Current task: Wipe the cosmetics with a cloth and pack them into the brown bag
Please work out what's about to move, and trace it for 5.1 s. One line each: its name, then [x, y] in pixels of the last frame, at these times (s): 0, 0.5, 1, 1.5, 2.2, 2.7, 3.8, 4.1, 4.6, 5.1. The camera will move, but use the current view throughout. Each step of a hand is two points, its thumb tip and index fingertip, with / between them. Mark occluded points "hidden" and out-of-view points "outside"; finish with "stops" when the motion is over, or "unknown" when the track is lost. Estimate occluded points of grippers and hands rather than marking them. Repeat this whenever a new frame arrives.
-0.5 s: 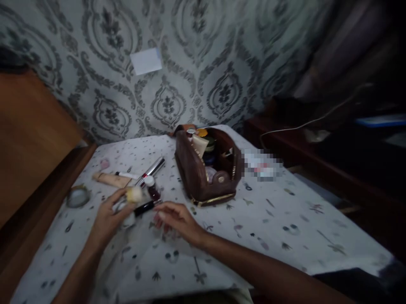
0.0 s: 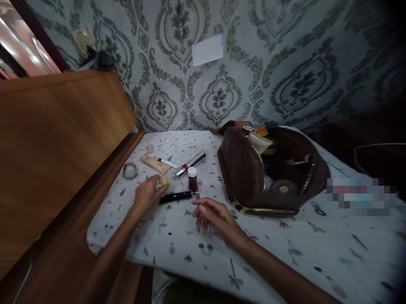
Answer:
white cloth: hidden hidden hidden [172, 196] [205, 224] [189, 215] [180, 203] [191, 211] [197, 207] [192, 201]
frosted jar with gold lid: [130, 171] [130, 171] [154, 184] [196, 207] [206, 211] [198, 221] [194, 215] [201, 216] [209, 212] [206, 208]
left hand: [166, 186]/[162, 183] [139, 167]/[125, 168] unknown
right hand: [199, 205]/[191, 205] [198, 213]/[190, 213] [204, 213]/[191, 205] [208, 213]/[200, 194] [199, 221]/[197, 202] [195, 239]/[193, 208] [200, 219]/[195, 207] [203, 218]/[194, 205] [211, 204]/[202, 201] [214, 198]/[204, 200]

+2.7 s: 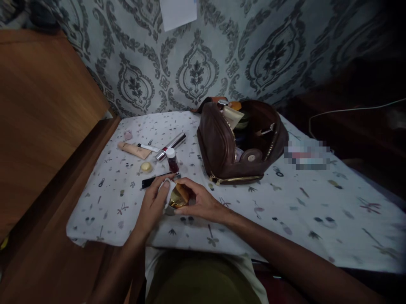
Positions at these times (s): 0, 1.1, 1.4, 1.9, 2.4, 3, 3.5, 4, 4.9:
white cloth: [168, 193] [159, 183] [171, 188] [175, 184] [170, 179] [176, 180] [176, 179] [175, 179] [173, 181]
frosted jar with gold lid: [179, 197] [173, 192] [180, 192] [188, 187] [185, 184] [188, 183] stops
left hand: [168, 181]/[175, 176] [162, 174]/[168, 176] [167, 175]/[174, 176] [184, 182]/[173, 172] [172, 177]/[174, 171] [178, 177]/[178, 169] [179, 177]/[179, 169] [178, 176]/[177, 168] [176, 178]/[177, 169]
right hand: [173, 213]/[172, 186] [177, 195]/[174, 184] [179, 192]/[173, 183] [186, 179]/[181, 178] [190, 173]/[182, 177] [193, 173]/[183, 175] [193, 177]/[184, 173] [195, 171]/[184, 175] [191, 184]/[180, 176]

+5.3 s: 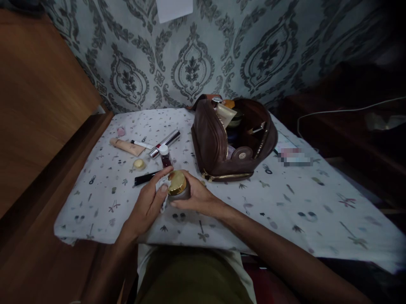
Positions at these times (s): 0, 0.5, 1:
white cloth: [163, 187] [175, 184] [158, 191]
frosted jar with gold lid: [178, 186] [180, 197] [174, 189]
left hand: [166, 184]/[172, 168] [179, 186]/[180, 169] [160, 168]/[172, 166]

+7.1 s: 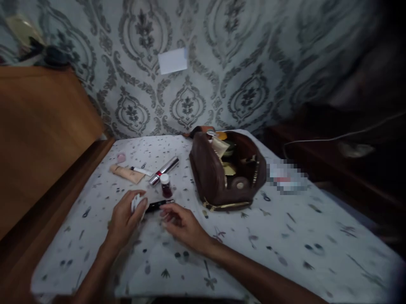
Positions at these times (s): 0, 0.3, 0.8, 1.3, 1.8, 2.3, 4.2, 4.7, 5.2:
white cloth: [137, 203] [165, 220] [157, 219] [164, 223] [169, 220] [163, 229] hidden hidden [178, 226]
small yellow jar: hidden hidden [167, 221] [173, 210] [173, 208] [169, 216] [235, 160] [229, 161] [230, 160]
left hand: [147, 199]/[148, 194] [172, 219]/[168, 215] [165, 199]/[163, 209] [161, 198]/[168, 207] [174, 216]/[171, 203] [159, 210]/[166, 205] unknown
right hand: [162, 224]/[158, 211] [166, 231]/[162, 216] [164, 232]/[164, 214] [170, 219]/[172, 205] [173, 211]/[170, 208] [169, 228]/[168, 211] [237, 162]/[237, 153] [229, 163]/[232, 154] [221, 198]/[217, 201]

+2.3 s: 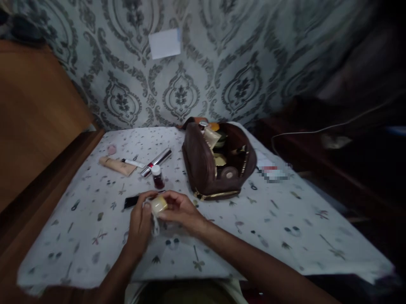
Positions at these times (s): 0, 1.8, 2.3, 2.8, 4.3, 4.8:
white cloth: [153, 218] hidden hidden [168, 214] [161, 176] hidden
small yellow jar: [159, 205] [226, 149] [220, 150] stops
right hand: [158, 216]/[158, 201] [227, 151]/[228, 142] [220, 152]/[223, 144] [210, 186]/[206, 189] [157, 183]/[155, 165] [153, 183]/[154, 169]

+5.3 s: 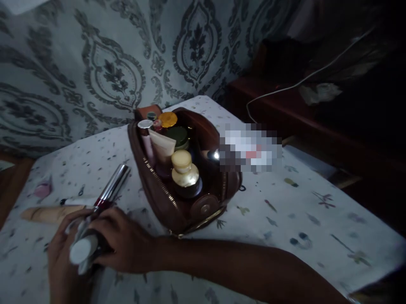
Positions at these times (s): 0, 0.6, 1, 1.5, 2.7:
white cloth: hidden [94, 258] [84, 295] outside outside
dark red bottle with white cap: [91, 247] [99, 216] [99, 255] [83, 292] outside
right hand: [88, 261]/[84, 227] [80, 232]/[98, 211] [88, 254]/[107, 220] [82, 285]/[103, 257] outside/[101, 283]

